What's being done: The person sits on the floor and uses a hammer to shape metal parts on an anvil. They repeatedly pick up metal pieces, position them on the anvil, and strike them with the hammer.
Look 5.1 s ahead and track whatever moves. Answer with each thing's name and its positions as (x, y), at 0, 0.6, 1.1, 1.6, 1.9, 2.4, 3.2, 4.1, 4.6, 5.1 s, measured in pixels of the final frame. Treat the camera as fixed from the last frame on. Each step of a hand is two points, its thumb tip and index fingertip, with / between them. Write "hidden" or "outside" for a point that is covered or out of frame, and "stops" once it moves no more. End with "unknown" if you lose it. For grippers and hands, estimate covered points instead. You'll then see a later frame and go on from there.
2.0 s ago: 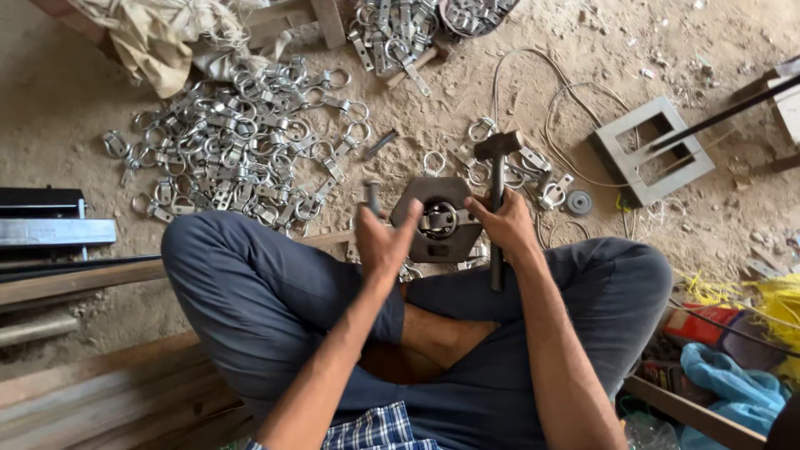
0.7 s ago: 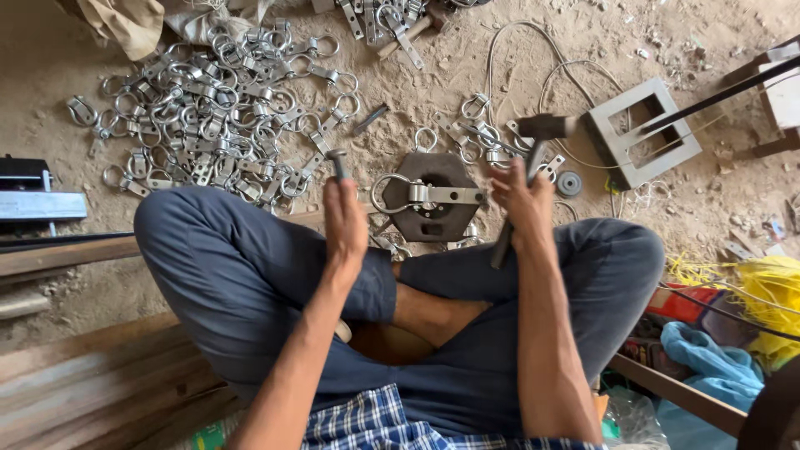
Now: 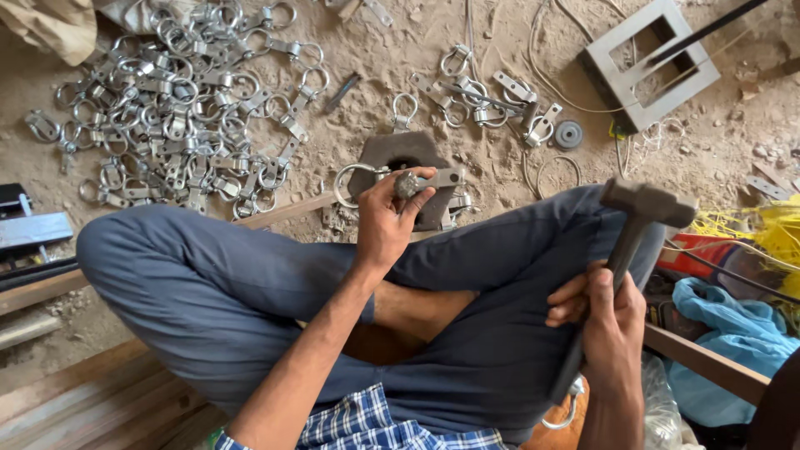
hammer with dark handle: (619, 260) (593, 286) (644, 249) (507, 314) (551, 319) (562, 302) (777, 424) (547, 314) (543, 309) (501, 306)
steel punch: (406, 188) (437, 189) (438, 196) (435, 195) (401, 183) (403, 185) (448, 188) (390, 167) (402, 166) (440, 180)
left hand: (434, 189)/(430, 174) (445, 197)/(445, 170) (452, 201)/(451, 173) (450, 203)/(449, 181) (424, 187)/(427, 171) (431, 186)/(432, 174) (451, 195)/(448, 169) (417, 170)/(420, 160) (428, 172)/(428, 164) (444, 185)/(442, 160)
right hand: (606, 269)/(584, 274) (600, 306)/(557, 294) (544, 295)/(553, 289) (498, 334)/(483, 341) (567, 330)/(529, 334) (581, 307)/(537, 319) (565, 306)/(565, 314) (563, 325)/(522, 332) (560, 315)/(518, 327) (502, 315)/(485, 326)

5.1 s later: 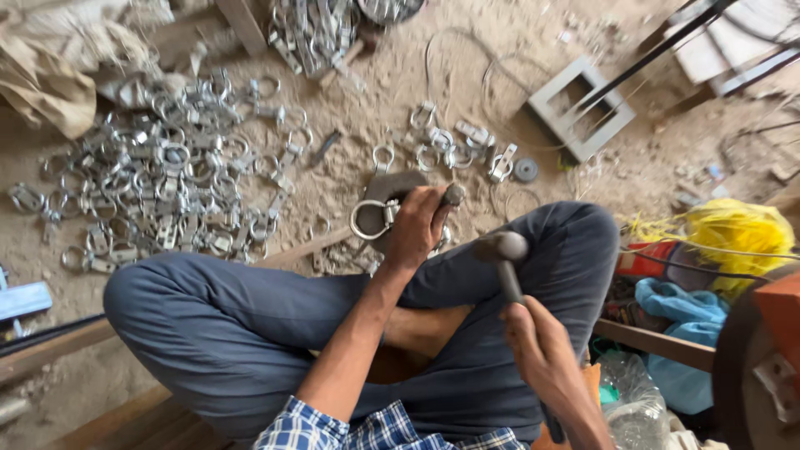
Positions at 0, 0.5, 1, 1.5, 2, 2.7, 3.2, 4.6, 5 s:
hammer with dark handle: (516, 300) (505, 244) (532, 297) (527, 282) (545, 288) (547, 293) (548, 288) (551, 280) (546, 294)
steel punch: (446, 202) (447, 203) (427, 189) (413, 183) (314, 204) (338, 204) (343, 201) (329, 212) (345, 203)
steel strap bracket with ring: (392, 212) (392, 212) (392, 212) (392, 212) (392, 212) (413, 222) (416, 206) (389, 202) (401, 198)
left hand: (450, 206)/(447, 185) (463, 212)/(458, 190) (441, 191)/(438, 184) (426, 188)/(431, 189) (337, 217)/(329, 213) (368, 222)/(350, 219) (374, 214)/(358, 211) (357, 218)/(347, 214) (355, 210)/(346, 210)
right hand: (519, 307)/(505, 320) (514, 262)/(510, 264) (540, 303)/(527, 324) (530, 292)/(518, 313) (547, 300)/(530, 322) (547, 301)/(532, 328) (546, 297)/(534, 323) (552, 299)/(537, 313) (544, 304)/(528, 324)

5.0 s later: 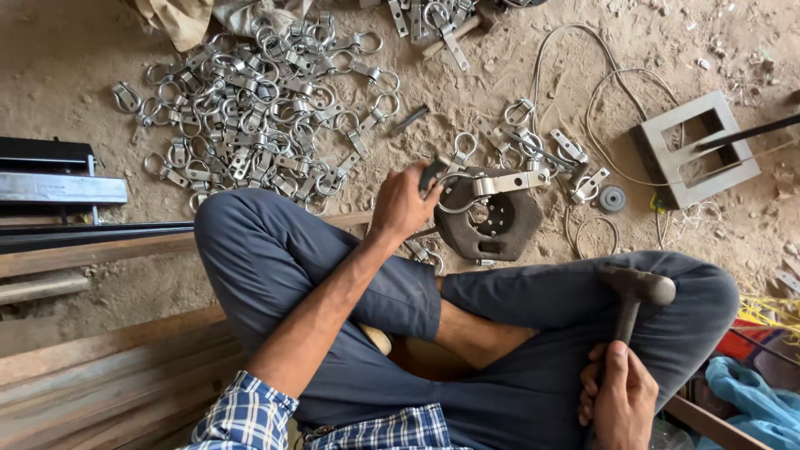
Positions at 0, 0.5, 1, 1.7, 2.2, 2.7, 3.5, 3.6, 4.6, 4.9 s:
hammer with dark handle: (622, 333) (610, 264) (587, 206) (561, 197) (669, 294) (687, 309) (622, 288) (609, 283) (632, 343) (635, 336)
steel punch: (432, 175) (444, 179) (458, 169) (409, 163) (491, 197) (505, 186) (522, 192) (523, 199) (489, 167) (502, 174)
steel strap bracket with ring: (491, 186) (500, 209) (496, 216) (475, 209) stops
left hand: (440, 186)/(431, 182) (467, 198)/(448, 173) (482, 197)/(473, 172) (435, 179)/(416, 182) (519, 212)/(516, 196) (538, 202)/(531, 186) (538, 201)/(528, 187) (535, 204)/(530, 184) (512, 180)/(513, 175) (522, 190)/(522, 178)
right hand: (618, 342)/(591, 357) (581, 275)/(587, 252) (559, 225)/(567, 213) (539, 221)/(543, 203) (626, 319)/(626, 290) (638, 338)/(658, 323) (606, 298)/(599, 304) (609, 297)/(605, 296) (637, 357)/(600, 337) (646, 349)/(605, 330)

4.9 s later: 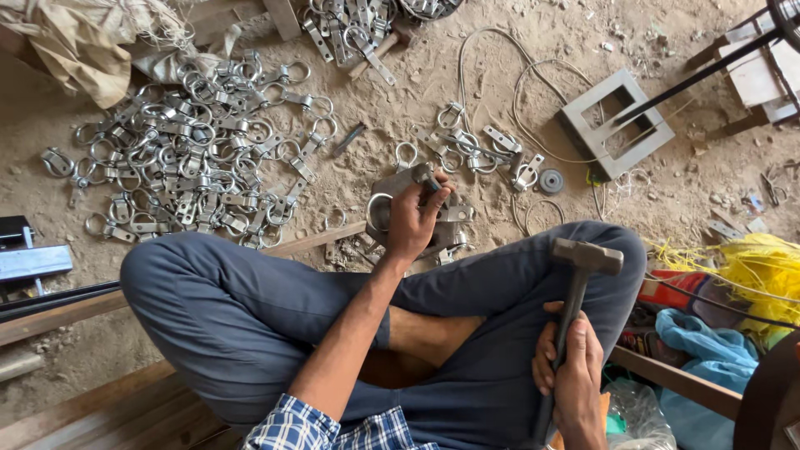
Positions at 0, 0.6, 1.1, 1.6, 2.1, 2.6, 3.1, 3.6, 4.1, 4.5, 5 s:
hammer with dark handle: (571, 307) (562, 306) (651, 268) (527, 265) (523, 267) (524, 265) (522, 264) (540, 273) (498, 282) (558, 309) (563, 294)
steel punch: (428, 180) (443, 194) (462, 204) (461, 201) (346, 194) (398, 223) (419, 218) (453, 227) (454, 226) (426, 204) (425, 195)
left hand: (448, 192)/(448, 180) (461, 201)/(455, 192) (468, 212)/(464, 191) (466, 208)/(460, 193) (359, 197)/(352, 199) (424, 219)/(425, 209) (449, 221)/(444, 209) (459, 230)/(456, 204) (460, 230)/(456, 205) (449, 209)/(446, 203) (454, 198)/(447, 194)
right hand: (581, 318)/(546, 307) (565, 318)/(553, 290) (583, 293)/(598, 260) (519, 276)/(534, 239) (510, 274)/(511, 256) (513, 270)/(512, 251) (515, 267)/(512, 247) (535, 291)/(543, 265) (493, 298)/(502, 317) (560, 319)/(538, 330) (567, 304)/(539, 318)

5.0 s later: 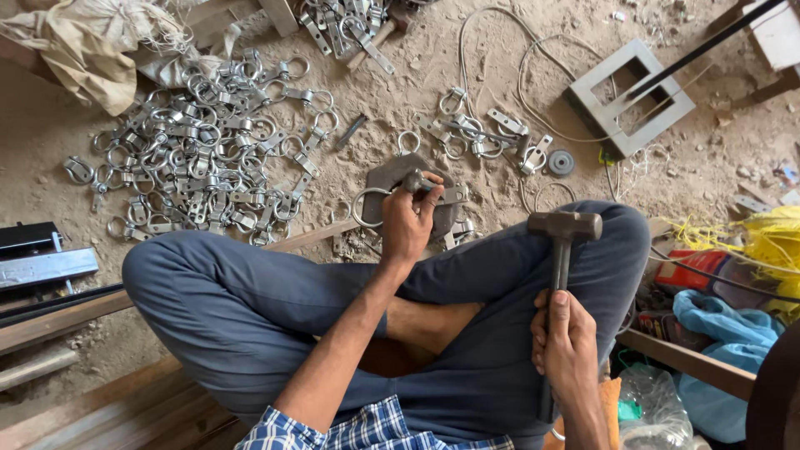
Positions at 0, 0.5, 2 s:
hammer with dark handle: (559, 281) (528, 279) (582, 276)
steel punch: (415, 185) (449, 187) (335, 193)
left hand: (443, 187)/(438, 183) (459, 192)/(449, 175) (353, 201)/(340, 200)
right hand: (561, 291)/(535, 306) (529, 292)/(513, 306) (591, 291)/(563, 299)

